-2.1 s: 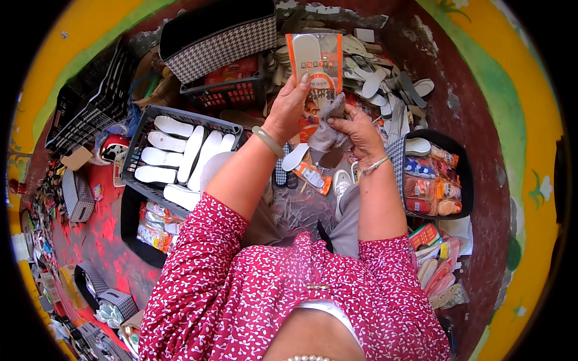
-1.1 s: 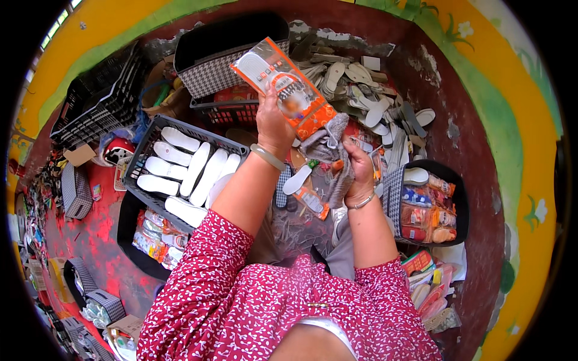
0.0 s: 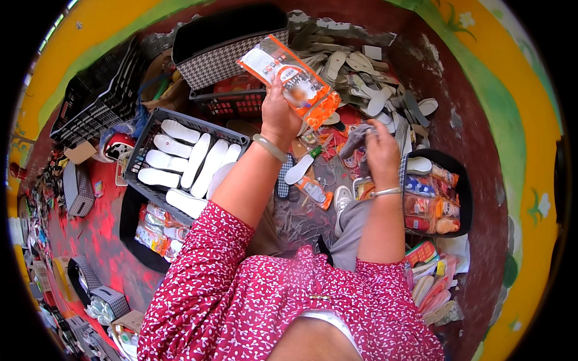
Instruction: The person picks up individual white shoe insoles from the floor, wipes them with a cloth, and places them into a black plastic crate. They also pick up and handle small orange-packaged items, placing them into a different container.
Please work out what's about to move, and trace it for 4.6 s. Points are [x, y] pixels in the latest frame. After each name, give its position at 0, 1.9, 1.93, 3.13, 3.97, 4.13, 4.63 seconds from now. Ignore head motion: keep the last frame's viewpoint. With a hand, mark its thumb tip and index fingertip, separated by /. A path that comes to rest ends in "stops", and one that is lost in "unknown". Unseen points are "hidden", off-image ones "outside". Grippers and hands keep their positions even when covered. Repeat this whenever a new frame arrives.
orange and clear insole packet: [291, 81] [315, 85] [315, 85] [344, 109] [299, 91] [297, 87] [326, 116]
grey cloth: [357, 139] [334, 141] [334, 141] [335, 141] [334, 161] [348, 155] [363, 131]
left hand: [275, 77]/[287, 67] [307, 85]/[316, 72] [307, 85]/[316, 72] [345, 109]/[351, 103] [293, 82]/[300, 73] [288, 73]/[302, 66] [329, 108]/[334, 113]
right hand: [371, 132]/[373, 122] [337, 125]/[337, 118] [337, 125]/[337, 118] [334, 139]/[332, 121] [327, 153]/[324, 145] [362, 141]/[356, 133] [391, 126]/[360, 113]

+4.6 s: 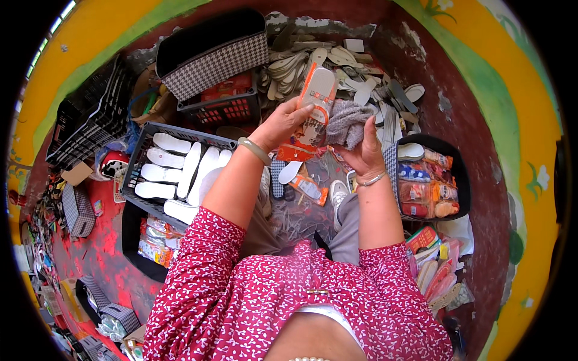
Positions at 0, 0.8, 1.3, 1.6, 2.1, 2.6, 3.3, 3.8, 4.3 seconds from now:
orange and clear insole packet: [311, 113] [318, 153] [323, 135] [333, 105] [312, 111] [325, 139] [323, 155] [196, 132] [137, 275]
grey cloth: [348, 123] [369, 124] [361, 133] [359, 136] [360, 136] [347, 134] [366, 135] [353, 134] [352, 148]
left hand: [312, 105]/[318, 108] [329, 152]/[324, 151] [305, 102]/[316, 118] [328, 122]/[332, 117] [309, 112]/[312, 112] [328, 139]/[330, 140] [323, 156]/[326, 154] [183, 126]/[190, 111] [138, 274]/[135, 270]
right hand: [375, 115]/[343, 106] [383, 113]/[376, 109] [359, 119]/[361, 112] [369, 117]/[370, 116] [379, 114]/[374, 111] [344, 125]/[348, 109] [381, 118]/[380, 118] [368, 120]/[365, 118] [357, 125]/[352, 125]

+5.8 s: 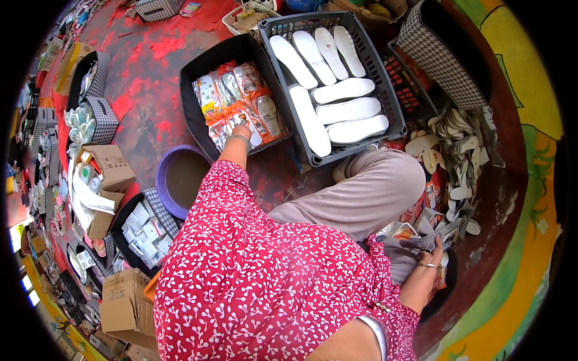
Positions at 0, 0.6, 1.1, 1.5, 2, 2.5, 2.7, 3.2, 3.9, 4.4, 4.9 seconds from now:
grey cloth: [420, 242] [441, 236] [455, 238] [456, 254] [454, 253] [461, 251] [462, 247] [496, 211] [478, 217] [488, 224] [474, 228]
orange and clear insole packet: [381, 204] [381, 204] [381, 204] [381, 204] [379, 204] [435, 196] [467, 207] [505, 218] [500, 214] [501, 209] [483, 218]
left hand: [247, 130]/[246, 128] [238, 77]/[240, 87] [466, 191]/[463, 185] [376, 194]/[377, 191] [372, 195]/[377, 194] [420, 200]/[422, 200] [450, 211]/[455, 210] [493, 186]/[492, 202] [491, 214]/[494, 198] [489, 204]/[493, 188] [475, 214]/[479, 205]
right hand: [438, 234]/[434, 231] [458, 235]/[456, 231] [471, 241]/[469, 238] [468, 262]/[468, 256] [466, 260]/[465, 253] [471, 259]/[470, 254] [473, 258]/[472, 255] [471, 217]/[484, 209] [501, 211]/[500, 202] [501, 228]/[502, 207] [489, 217]/[491, 215]

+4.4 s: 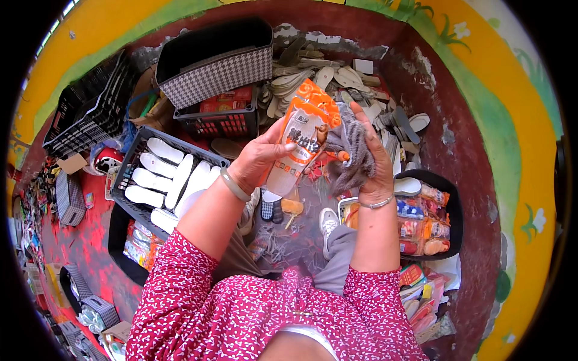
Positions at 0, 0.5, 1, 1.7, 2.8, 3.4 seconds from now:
grey cloth: [350, 150] [353, 166] [339, 131] [329, 169] [328, 159] [311, 159]
orange and clear insole packet: [301, 138] [317, 163] [308, 167] [307, 192] [307, 150] [297, 155]
left hand: [298, 148]/[308, 114] [312, 169]/[325, 143] [309, 165]/[320, 134] [310, 195]/[332, 159] [306, 150]/[313, 131] [284, 125]/[295, 124]
right hand: [369, 131]/[353, 107] [358, 133]/[360, 127] [332, 145]/[339, 120] [318, 155]/[332, 155] [342, 144]/[327, 131] [308, 153]/[303, 146]

